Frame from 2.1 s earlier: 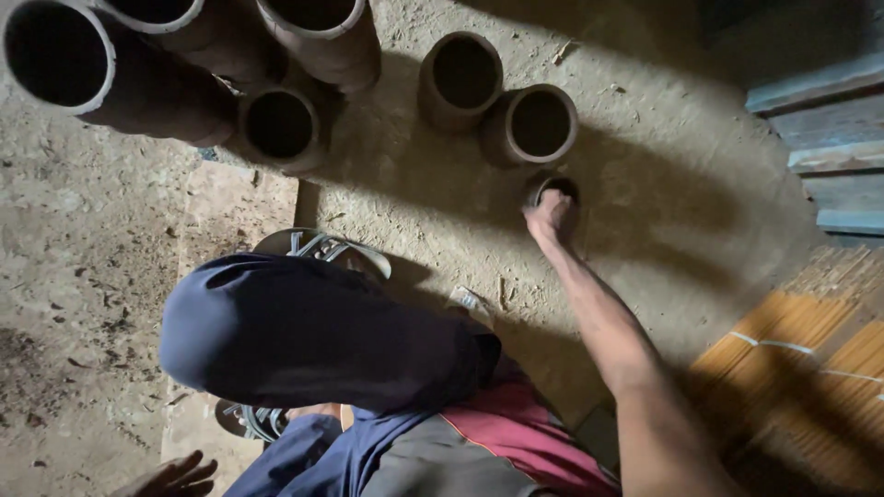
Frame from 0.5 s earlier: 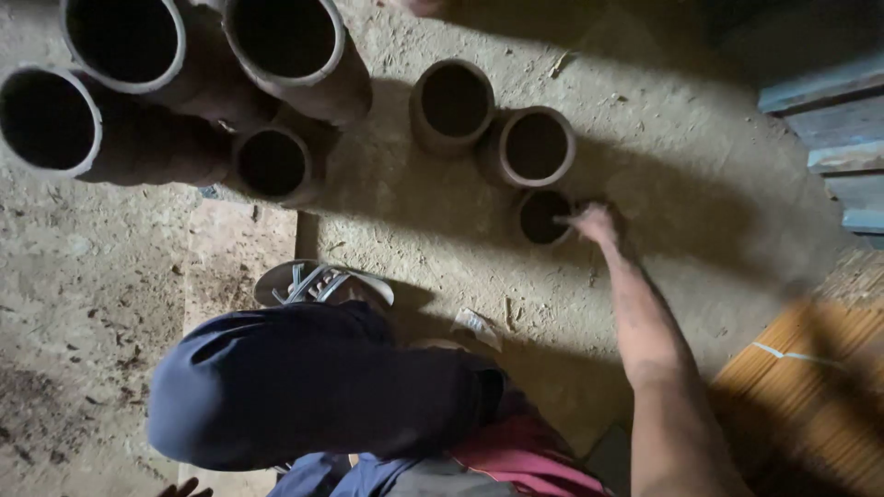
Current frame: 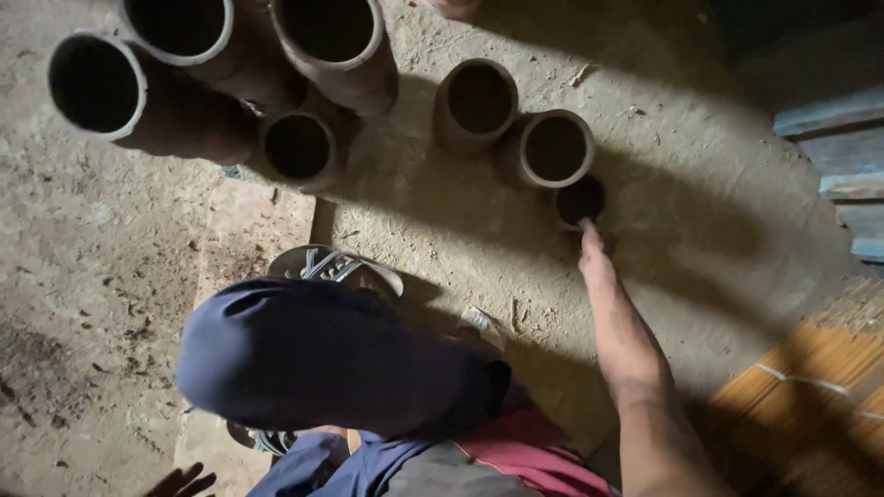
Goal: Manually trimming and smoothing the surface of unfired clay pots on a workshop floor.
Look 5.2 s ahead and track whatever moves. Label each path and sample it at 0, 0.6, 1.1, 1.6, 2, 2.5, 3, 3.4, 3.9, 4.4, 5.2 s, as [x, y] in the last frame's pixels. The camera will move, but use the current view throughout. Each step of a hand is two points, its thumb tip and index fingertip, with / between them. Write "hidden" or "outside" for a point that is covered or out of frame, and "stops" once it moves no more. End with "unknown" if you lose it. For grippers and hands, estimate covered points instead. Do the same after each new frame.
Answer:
small dark clay pot: [579, 202] [610, 185] hidden hidden hidden hidden hidden hidden hidden hidden hidden
unfired brown clay bowl-shaped pot: [297, 146] [297, 146] [438, 107] [309, 226] [259, 308] [250, 312] [241, 318] [255, 314] [241, 322] [253, 315] [254, 303]
small ring-shaped scraping tool: hidden hidden hidden hidden [329, 268] [275, 266] [257, 304] [271, 301] [311, 294] [266, 295] [262, 284]
right hand: [584, 216]/[594, 225] [490, 214]/[469, 191] [487, 114]/[489, 119] [389, 223]/[404, 203] [319, 287]/[321, 255] [278, 279]/[270, 275] [270, 302]/[250, 300] [278, 308]/[266, 302] [309, 306]/[305, 278] [274, 305]/[259, 293] [269, 289]/[254, 274]

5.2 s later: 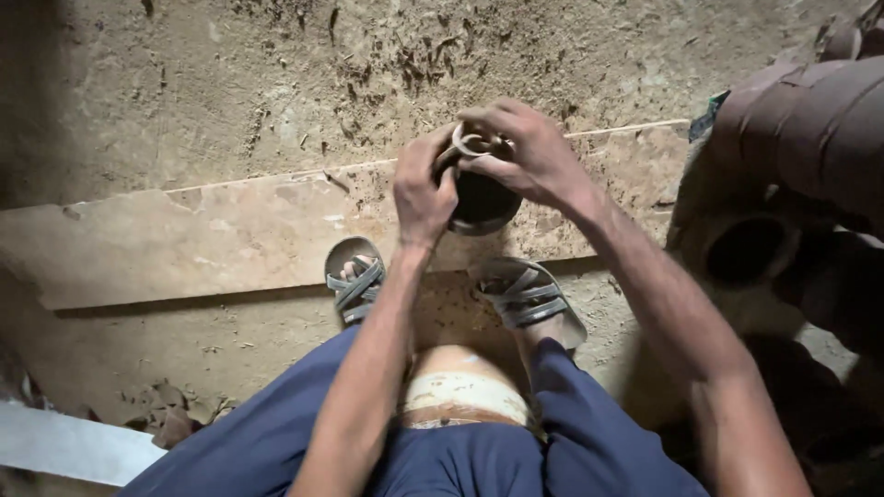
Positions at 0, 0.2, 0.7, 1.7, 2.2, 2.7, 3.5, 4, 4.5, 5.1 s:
unfired brown clay bowl-shaped pot: [481, 192] [479, 181] [476, 193] [480, 200] [475, 190] [472, 188] [482, 180] [472, 174] [475, 175] [491, 209]
small ring-shaped scraping tool: [472, 139] [511, 144] [523, 160] [470, 153] [525, 212] [544, 194] [529, 191] [549, 173] [515, 236] [536, 193]
left hand: [446, 161]/[440, 130] [444, 160]/[459, 124] [440, 175]/[438, 140] [442, 172]/[438, 149] [435, 179]/[433, 151] [436, 173]/[432, 150] [440, 167]/[453, 132] [434, 172]/[425, 149] [435, 172]/[430, 146] [474, 190]/[467, 158]
right hand: [475, 159]/[475, 112] [485, 177]/[486, 137] [504, 166]/[517, 127] [463, 176]/[463, 131] [504, 222]/[534, 188] [521, 203]/[551, 170] [506, 204]/[532, 167] [526, 169]/[552, 133] [509, 239]/[528, 205] [535, 192]/[533, 177]

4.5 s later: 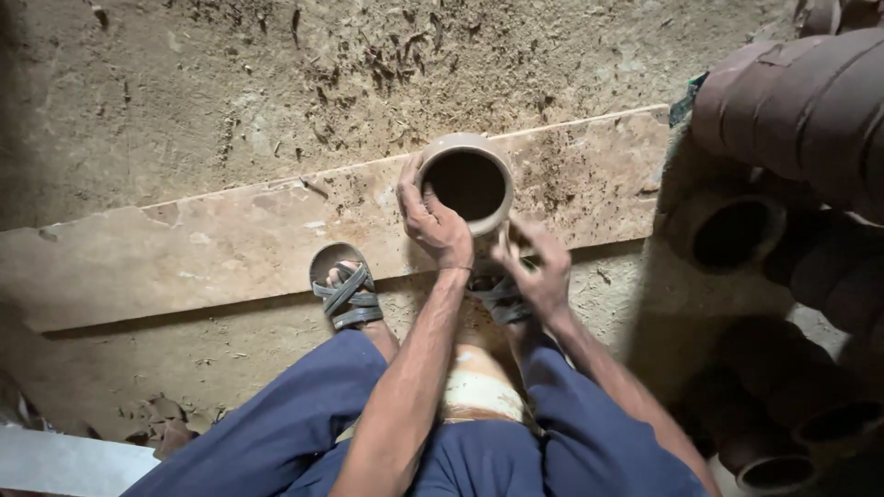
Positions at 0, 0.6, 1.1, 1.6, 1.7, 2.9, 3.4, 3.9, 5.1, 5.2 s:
unfired brown clay bowl-shaped pot: [464, 184] [481, 216] [477, 214] [477, 213] [476, 216] [476, 217] [468, 212] [469, 214] [498, 273] [518, 306]
small ring-shaped scraping tool: [507, 242] [525, 199] [507, 182] [508, 181] [508, 184] [502, 177] [529, 190] [499, 191] hidden hidden
left hand: [425, 182]/[419, 156] [464, 198]/[455, 168] [446, 202]/[457, 173] [445, 204]/[457, 175] [446, 206]/[458, 176] [450, 198]/[457, 178] [449, 215]/[410, 200] [446, 238]/[423, 191] [510, 276]/[498, 268] [509, 312]/[501, 296]
right hand: [501, 244]/[518, 210] [523, 199]/[521, 184] [497, 183]/[492, 175] [500, 183]/[496, 174] [496, 183]/[493, 174] [488, 177]/[487, 170] [522, 205]/[541, 153] [490, 186]/[475, 158] [775, 405]/[797, 376] [806, 441]/[828, 414]

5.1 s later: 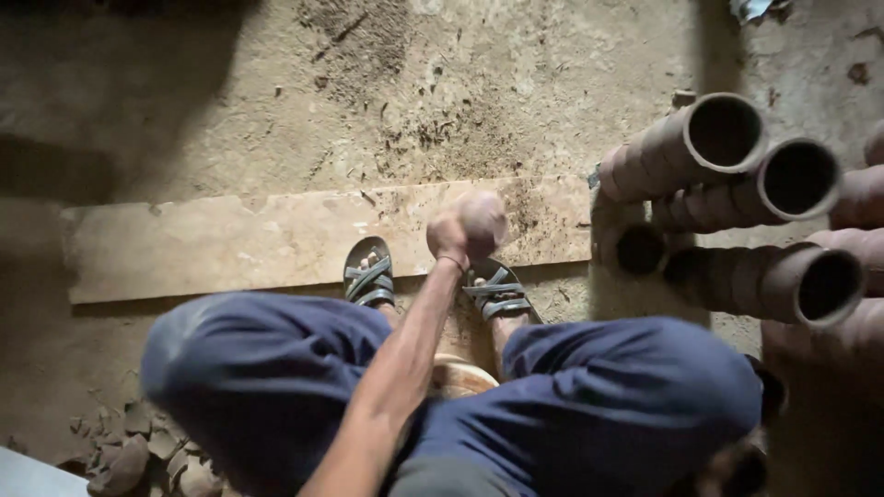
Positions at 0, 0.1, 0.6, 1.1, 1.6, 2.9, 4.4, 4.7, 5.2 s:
unfired brown clay bowl-shaped pot: [479, 224] [490, 224] [510, 267] [472, 255] [468, 251] [468, 231] [458, 238] [462, 238] [493, 246]
small ring-shaped scraping tool: hidden hidden hidden [490, 232] [482, 234] [485, 237] [481, 242] [488, 249] [484, 214]
left hand: [486, 221]/[479, 225] [486, 219]/[481, 223] [455, 248]/[486, 257] [458, 231]/[458, 235] [459, 232]/[460, 245] [454, 212]/[458, 229] [439, 208]/[465, 223] [432, 209]/[460, 216] [459, 236]/[438, 260]
right hand: [655, 337]/[663, 318] [674, 348]/[681, 328] [578, 226]/[554, 217] [472, 239]/[490, 200] [462, 248]/[480, 208] [468, 249]/[480, 218] [455, 246]/[476, 214] [462, 251]/[481, 221] [525, 215]/[501, 213]

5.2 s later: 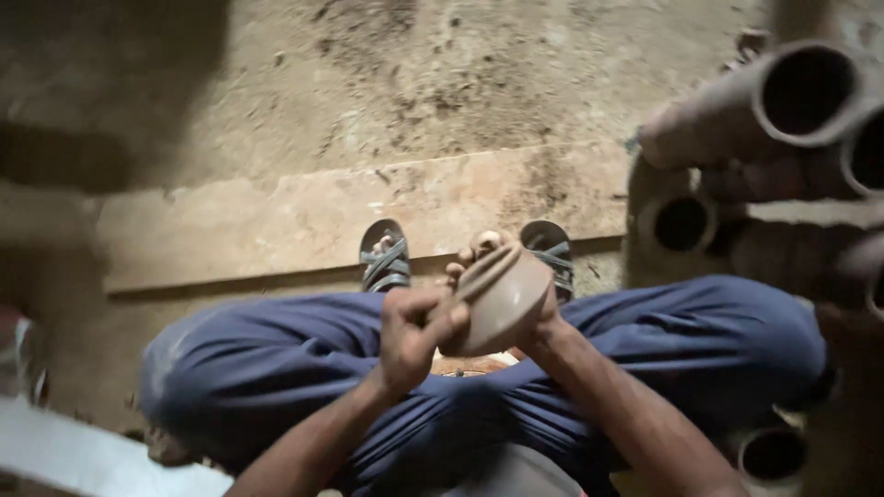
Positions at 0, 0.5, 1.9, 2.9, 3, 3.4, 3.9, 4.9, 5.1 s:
unfired brown clay bowl-shaped pot: [500, 298] [489, 308] [445, 329] [440, 329] [446, 322] [452, 302] [463, 311] stops
small ring-shaped scraping tool: [488, 246] [535, 227] [475, 341] [474, 320] [500, 291] [491, 293] [484, 307] [493, 322] [489, 310]
left hand: [457, 308]/[432, 332] [484, 286]/[473, 309] [448, 275]/[463, 305] [453, 278]/[466, 308] [458, 294]/[462, 316] [450, 288]/[444, 312] [451, 299]/[453, 325] [454, 304]/[444, 335] [456, 304]/[448, 334]
right hand: [539, 247]/[509, 243] [538, 231]/[535, 215] [467, 365]/[458, 310] [462, 340]/[461, 285] [479, 307]/[484, 253] [470, 300]/[484, 250] [468, 329]/[483, 275] [477, 331]/[491, 290] [469, 325]/[487, 281]

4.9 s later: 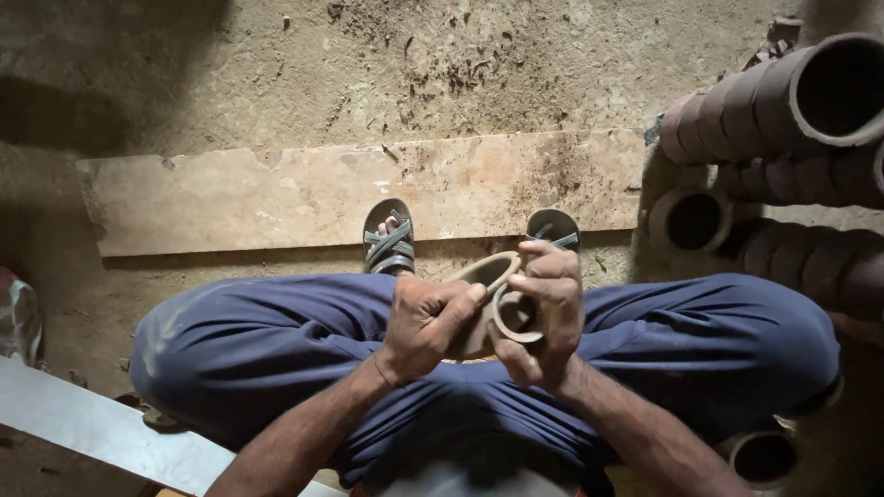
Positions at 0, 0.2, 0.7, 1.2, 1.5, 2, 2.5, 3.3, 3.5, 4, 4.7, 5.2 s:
unfired brown clay bowl-shaped pot: [483, 302] [484, 300] [485, 301] [484, 301] [483, 300] [483, 302] [483, 296] [489, 305] [483, 303] [475, 297] [492, 291] [475, 283]
small ring-shaped scraping tool: [519, 313] [516, 301] [513, 301] [512, 304] [515, 307] [511, 306] [518, 316] [535, 341] [520, 324] [513, 328] [491, 224] hidden
left hand: [477, 291]/[464, 323] [480, 292]/[469, 322] [479, 291]/[467, 321] [479, 290]/[465, 322] [477, 289]/[463, 320] [475, 287]/[462, 319] [463, 279]/[453, 311] [457, 270]/[453, 307] [453, 265]/[454, 309] [441, 253]/[469, 284] [478, 327]/[457, 335] [454, 271]/[447, 314]
right hand: [501, 322]/[520, 280] [493, 314]/[516, 270] [488, 327]/[515, 271] [491, 316]/[513, 272] [498, 324]/[514, 276] [493, 321]/[511, 275] [500, 337]/[512, 289] [513, 368]/[533, 306] [491, 332]/[524, 289] [486, 340]/[515, 293] [513, 224]/[478, 224] [522, 213]/[522, 180]

